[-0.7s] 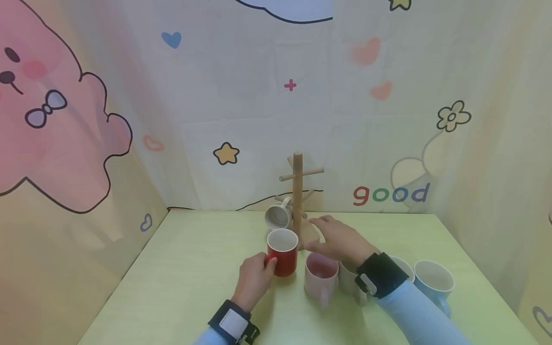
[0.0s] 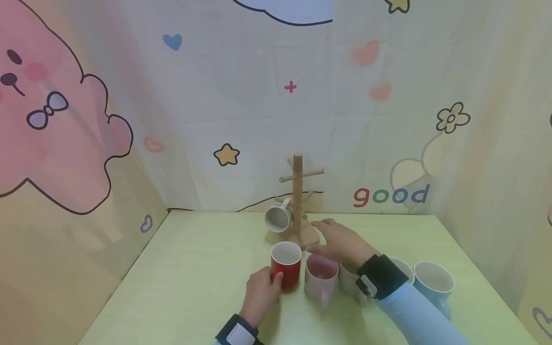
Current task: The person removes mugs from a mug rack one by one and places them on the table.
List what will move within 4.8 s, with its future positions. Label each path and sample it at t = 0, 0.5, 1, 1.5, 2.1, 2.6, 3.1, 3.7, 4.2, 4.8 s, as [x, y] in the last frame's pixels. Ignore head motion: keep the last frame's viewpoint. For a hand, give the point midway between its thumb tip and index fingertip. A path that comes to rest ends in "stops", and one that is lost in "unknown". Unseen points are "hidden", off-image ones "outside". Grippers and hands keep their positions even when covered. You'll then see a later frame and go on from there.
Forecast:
left hand: [285, 271] [290, 280] [284, 274] [272, 237] [279, 194] [288, 182] [287, 183] [291, 189] unknown

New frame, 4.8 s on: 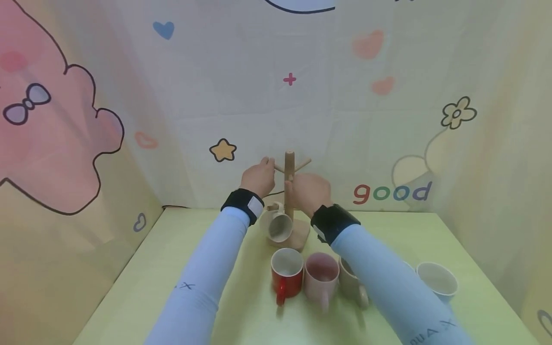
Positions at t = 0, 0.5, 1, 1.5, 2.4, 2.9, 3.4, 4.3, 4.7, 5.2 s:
small white ribbed mug: [277, 225] [277, 225] [279, 226] [286, 227] [288, 227] [288, 227] [288, 227] [287, 226] [287, 226] [291, 229]
left hand: [277, 169] [274, 172] [272, 174] [276, 177] [274, 184] [275, 199] [275, 214] [270, 221] stops
right hand: [294, 190] [294, 193] [305, 186] [310, 179] [315, 179] [310, 200] [302, 215] [292, 220] stops

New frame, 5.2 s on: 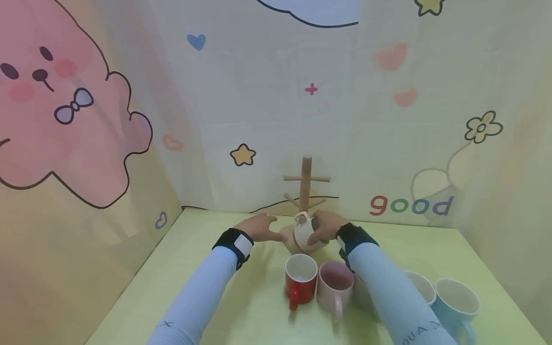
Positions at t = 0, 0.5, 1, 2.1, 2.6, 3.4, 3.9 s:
small white ribbed mug: [307, 235] [309, 234] [304, 230] [294, 217] [267, 223] [265, 258] [269, 268]
left hand: [285, 225] [295, 212] [303, 214] [286, 212] [261, 222] [263, 258] [267, 271]
right hand: [312, 226] [312, 226] [307, 222] [316, 212] [350, 220] [375, 241] [374, 242]

